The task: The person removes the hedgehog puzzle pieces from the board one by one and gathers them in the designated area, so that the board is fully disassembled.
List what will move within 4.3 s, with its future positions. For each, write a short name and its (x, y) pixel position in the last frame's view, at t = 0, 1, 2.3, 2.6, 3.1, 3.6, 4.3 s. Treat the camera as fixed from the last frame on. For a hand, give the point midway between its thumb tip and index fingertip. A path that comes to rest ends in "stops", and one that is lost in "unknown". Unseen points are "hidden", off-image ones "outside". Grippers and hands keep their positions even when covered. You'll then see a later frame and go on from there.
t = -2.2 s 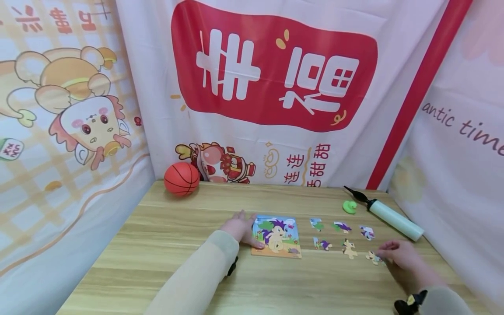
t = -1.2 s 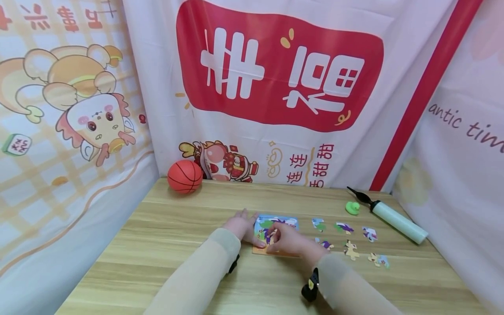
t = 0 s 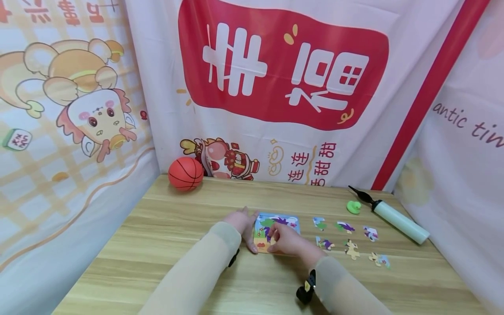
orange corner puzzle piece with red apple: (264, 243) (266, 241) (330, 269) stops
right hand: (264, 242) (268, 235) (329, 259) (313, 249) (276, 243) stops

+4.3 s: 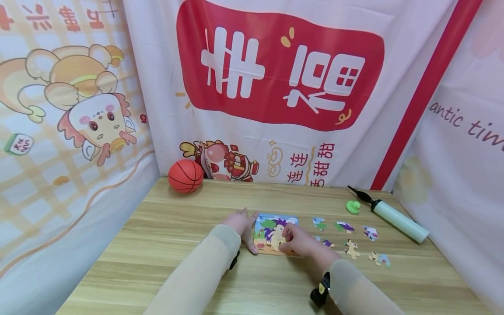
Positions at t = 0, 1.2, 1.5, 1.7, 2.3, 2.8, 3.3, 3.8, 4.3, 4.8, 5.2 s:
beige puzzle piece with hedgehog belly: (278, 242) (345, 231) (359, 263) (359, 274) stops
green and orange corner puzzle piece with purple rock: (294, 247) (294, 247) (294, 247) (294, 247) (294, 247) (294, 247) (294, 247) (294, 247) (294, 247) (295, 246) (298, 238)
right hand: (277, 241) (345, 227) (360, 255) (359, 266) (358, 263) (320, 231) (287, 242) (285, 243) (286, 242) (289, 235) (297, 226)

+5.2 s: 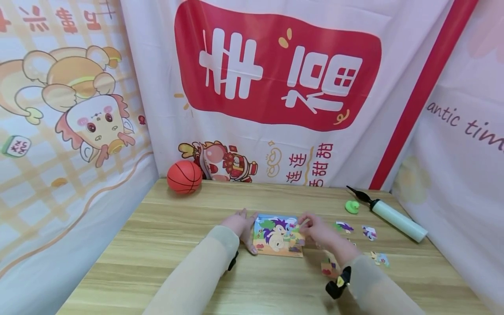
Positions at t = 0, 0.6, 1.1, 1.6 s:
green and orange corner puzzle piece with purple rock: (296, 238) (370, 229) (386, 282) (390, 283)
right hand: (296, 226) (364, 216) (380, 268) (382, 271)

